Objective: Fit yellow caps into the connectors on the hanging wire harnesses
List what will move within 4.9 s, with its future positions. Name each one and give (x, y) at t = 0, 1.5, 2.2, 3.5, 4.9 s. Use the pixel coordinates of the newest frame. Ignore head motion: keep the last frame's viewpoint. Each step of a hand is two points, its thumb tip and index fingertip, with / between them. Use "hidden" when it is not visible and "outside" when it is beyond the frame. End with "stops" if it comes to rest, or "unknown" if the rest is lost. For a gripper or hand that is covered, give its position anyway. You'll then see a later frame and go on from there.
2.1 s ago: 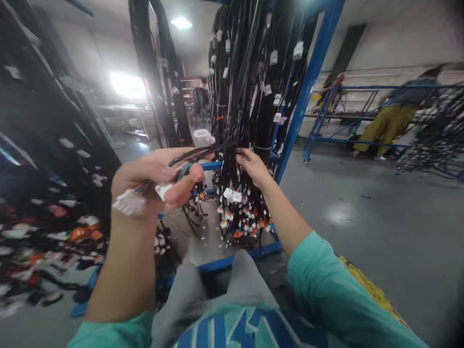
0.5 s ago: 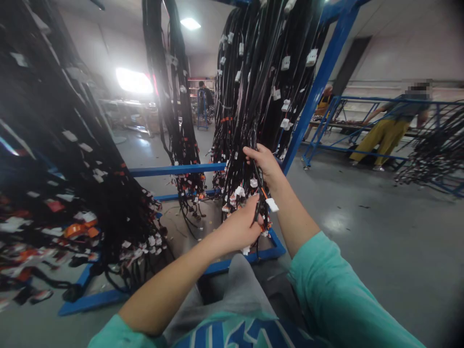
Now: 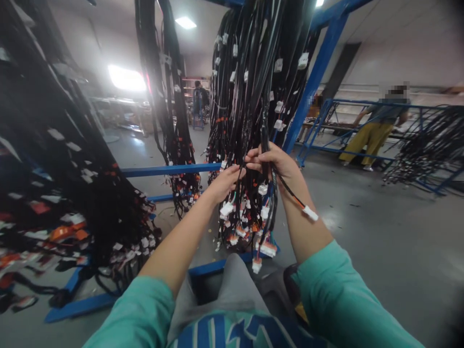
bunch of black wire harnesses with white connectors: (264, 189) (264, 206) (296, 198) (258, 203) (196, 194)
left hand: (247, 171)/(246, 169) (281, 213)/(272, 220) (250, 170)/(245, 170) (237, 183)/(241, 184) (210, 194)/(220, 171)
right hand: (260, 161)/(261, 151) (255, 164)/(253, 149) (290, 165)/(282, 147) (258, 166)/(260, 153) (230, 161)/(232, 154)

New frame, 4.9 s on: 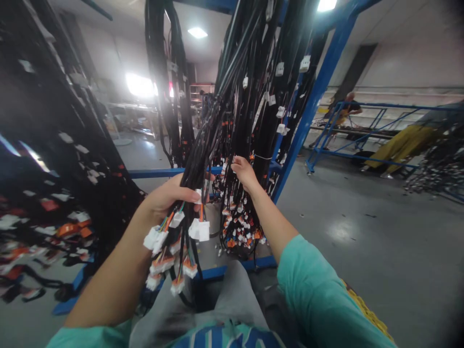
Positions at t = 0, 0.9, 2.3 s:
bunch of black wire harnesses with white connectors: (187, 198) (178, 200) (183, 209)
left hand: (200, 199)/(214, 176) (189, 195)/(206, 176) (181, 197)/(208, 179)
right hand: (230, 164)/(233, 158) (217, 203)/(220, 208) (246, 185)/(246, 184)

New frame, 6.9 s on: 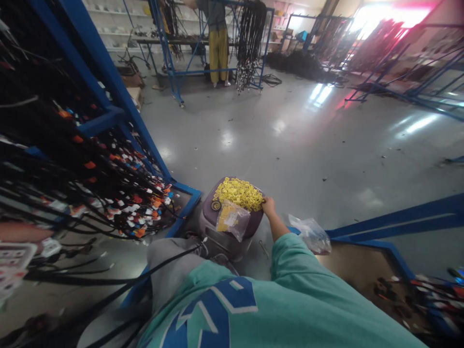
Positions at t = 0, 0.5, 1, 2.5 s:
right hand: (259, 197)/(261, 194) (257, 195)/(258, 194) (207, 189)/(207, 179) unknown

